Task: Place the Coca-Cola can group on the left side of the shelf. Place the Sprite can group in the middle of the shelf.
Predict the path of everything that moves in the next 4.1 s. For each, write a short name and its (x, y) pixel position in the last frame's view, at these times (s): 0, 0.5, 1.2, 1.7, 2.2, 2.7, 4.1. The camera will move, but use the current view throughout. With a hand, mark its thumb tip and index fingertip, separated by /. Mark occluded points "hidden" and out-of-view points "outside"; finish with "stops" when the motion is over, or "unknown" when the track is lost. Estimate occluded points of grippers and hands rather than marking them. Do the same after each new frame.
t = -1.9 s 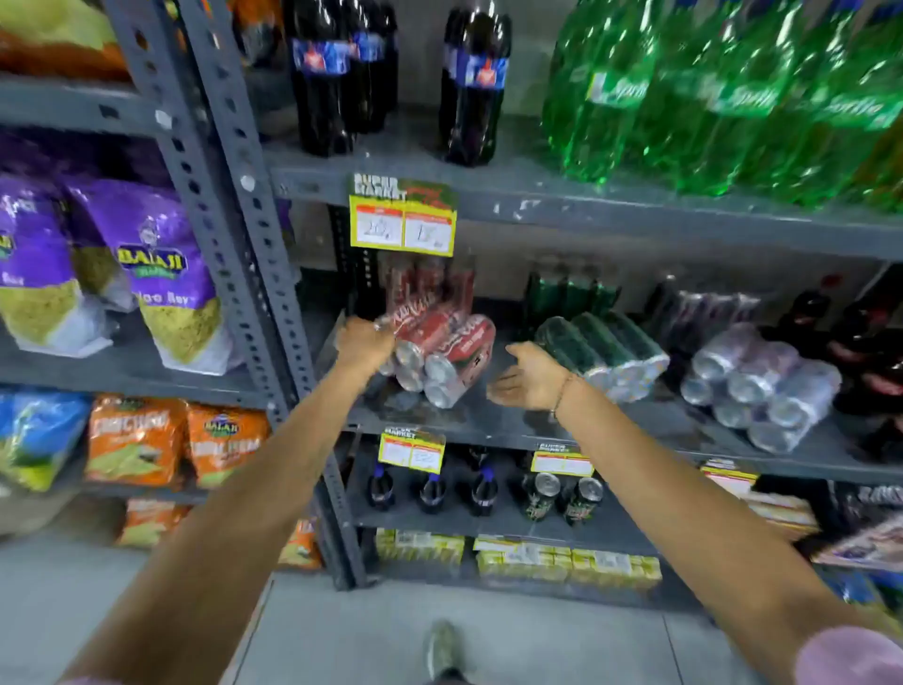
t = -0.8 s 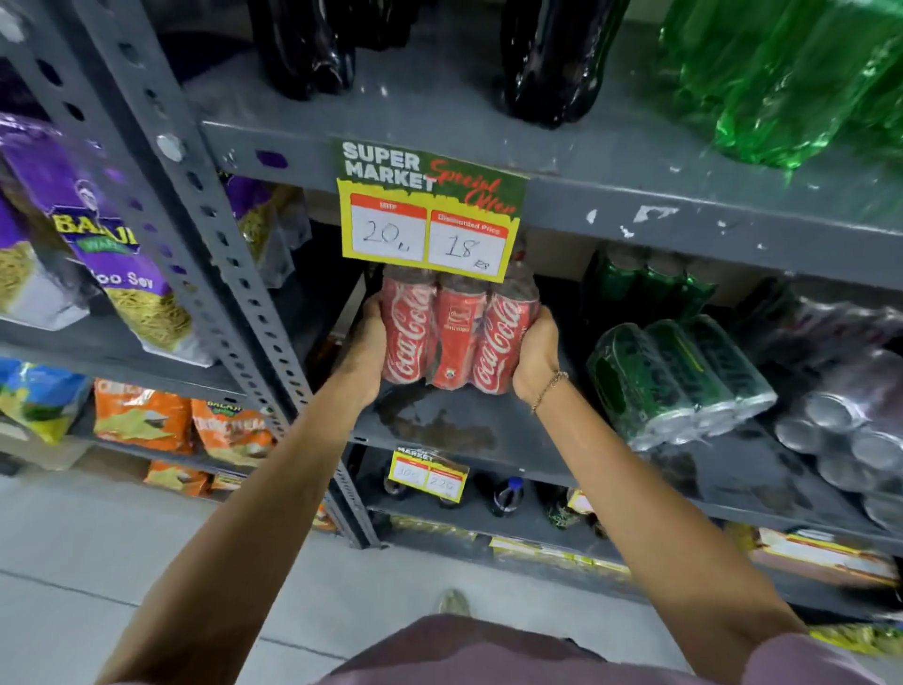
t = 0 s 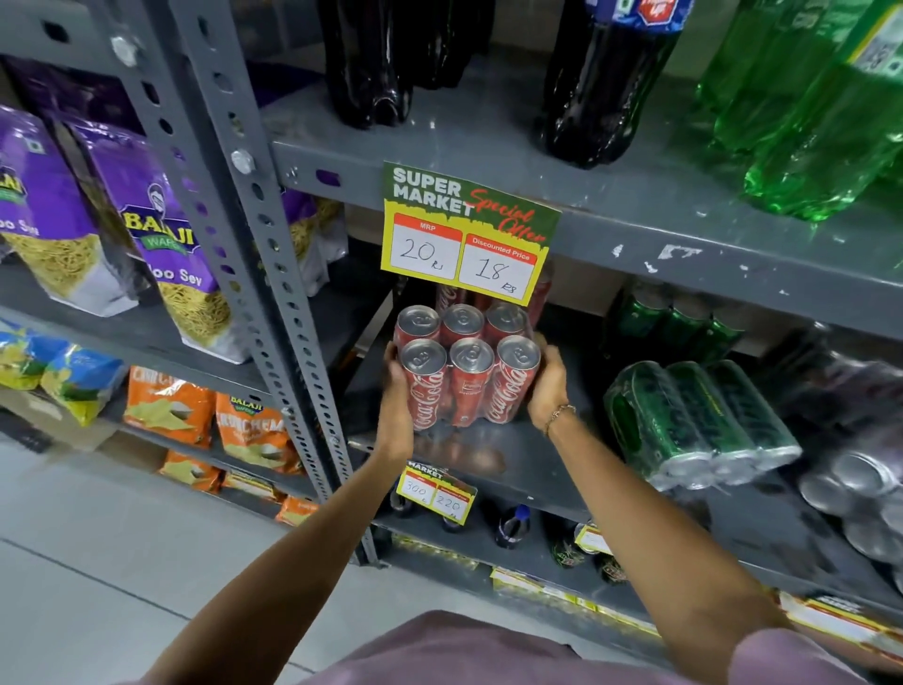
red Coca-Cola can six-pack: (467, 363) (469, 359) (486, 366) (481, 362) (461, 363) stops
green Sprite can six-pack: (698, 421) (698, 421) (698, 421) (698, 421) (698, 421) (694, 426) (672, 417)
left hand: (403, 357)/(416, 346) (436, 361)/(426, 371) (418, 361)/(420, 352) (406, 331)/(450, 346) (493, 342)/(499, 317) (626, 388)/(612, 428) (599, 392)/(597, 383)
right hand: (540, 337)/(509, 334) (556, 356)/(518, 362) (522, 410)/(513, 407) (553, 337)/(508, 341) (638, 372)/(615, 363) (776, 393)/(755, 408) (741, 401)/(723, 393)

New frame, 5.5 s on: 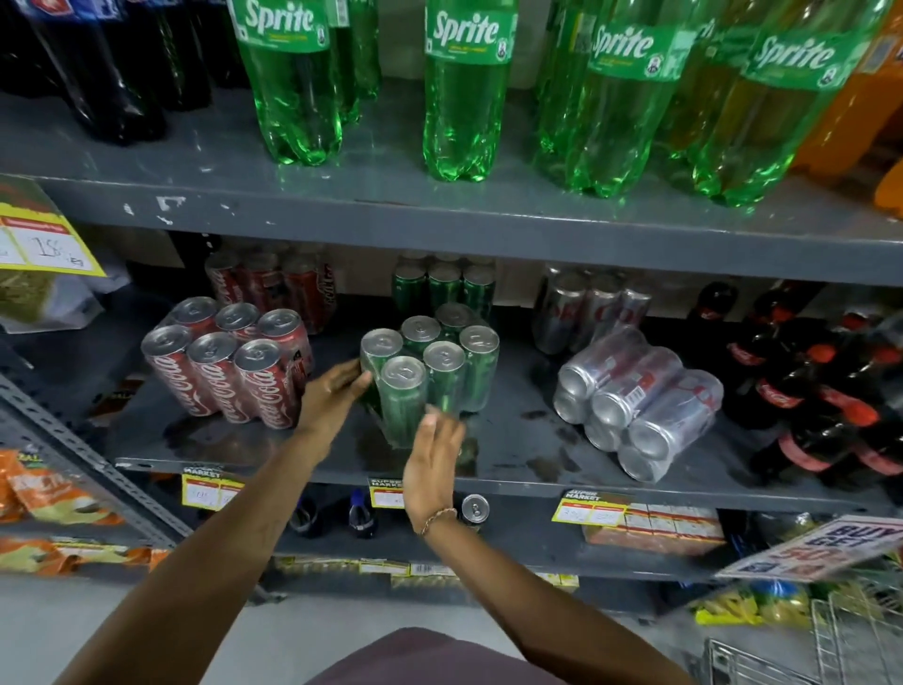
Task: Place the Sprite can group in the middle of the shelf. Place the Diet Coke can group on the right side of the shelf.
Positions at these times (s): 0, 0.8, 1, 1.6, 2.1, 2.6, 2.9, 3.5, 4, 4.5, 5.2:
silver Diet Coke can six-pack: (638, 403) (638, 403) (638, 403) (624, 399) (611, 395) (601, 368) (595, 378) (600, 374) (619, 378) (600, 384) (615, 383)
left hand: (372, 381)/(361, 362) (371, 338)/(412, 350) (363, 339)/(384, 345) (597, 354)/(582, 368) (581, 360)/(594, 381) (557, 364)/(585, 368) (551, 372)/(566, 373) (565, 380)/(534, 365) (665, 435)/(593, 381) (539, 383)/(534, 374) (560, 360)/(581, 367)
right hand: (430, 415)/(423, 406) (501, 354)/(478, 350) (510, 349)/(497, 354) (703, 406)/(679, 410) (703, 393)/(655, 393) (677, 342)/(667, 346) (670, 345)/(651, 349) (696, 363)/(663, 369) (702, 397)/(654, 401) (653, 418)/(644, 418) (682, 354)/(651, 361)

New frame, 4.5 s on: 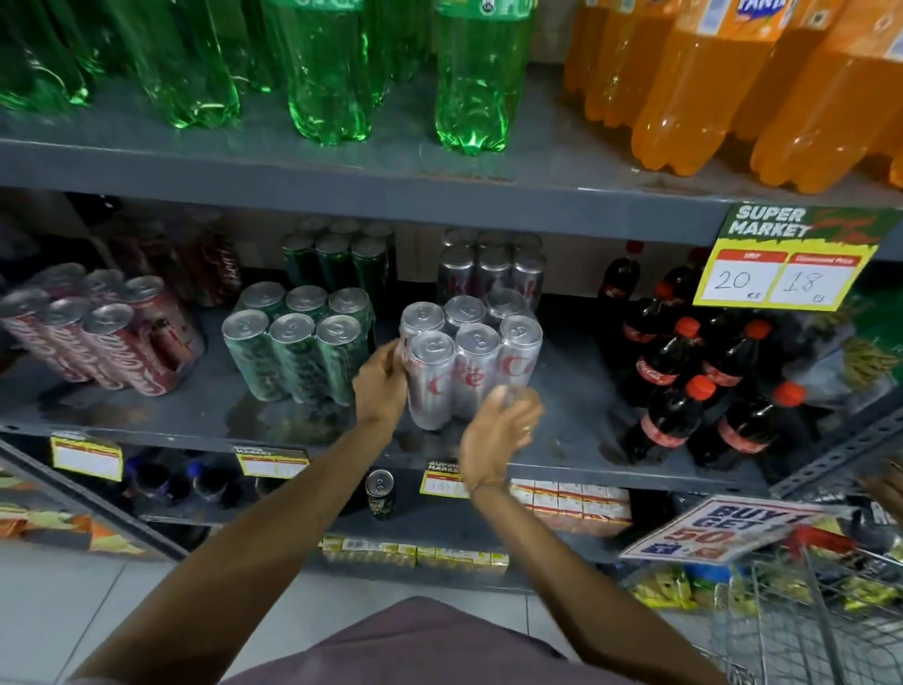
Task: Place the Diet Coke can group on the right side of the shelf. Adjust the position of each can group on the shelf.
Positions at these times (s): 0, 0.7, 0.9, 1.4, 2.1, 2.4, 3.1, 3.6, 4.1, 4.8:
red Coca-Cola can six-pack: (106, 329) (106, 329) (106, 329) (106, 329) (106, 329) (106, 329) (106, 329) (106, 329) (106, 329) (126, 328)
green Sprite can six-pack: (299, 342) (299, 342) (299, 342) (299, 342) (299, 342) (299, 342) (302, 345) (291, 379) stops
silver Diet Coke can six-pack: (470, 357) (486, 356) (494, 357) (493, 382) (497, 394) stops
left hand: (401, 354)/(404, 346) (427, 332)/(451, 339) (436, 334)/(460, 341) (428, 356)/(454, 365) (411, 353)/(435, 346) (307, 293)/(323, 276) (245, 318)/(270, 334) (230, 346)/(266, 366) (170, 336)/(213, 338) (6, 296)/(66, 311)
right hand: (500, 390)/(507, 391) (552, 328)/(517, 334) (557, 328)/(530, 334) (554, 354)/(532, 360) (596, 343)/(567, 339) (453, 290)/(449, 286) (356, 319)/(329, 334) (357, 354)/(336, 359) (345, 346)/(356, 340) (160, 302)/(164, 320)

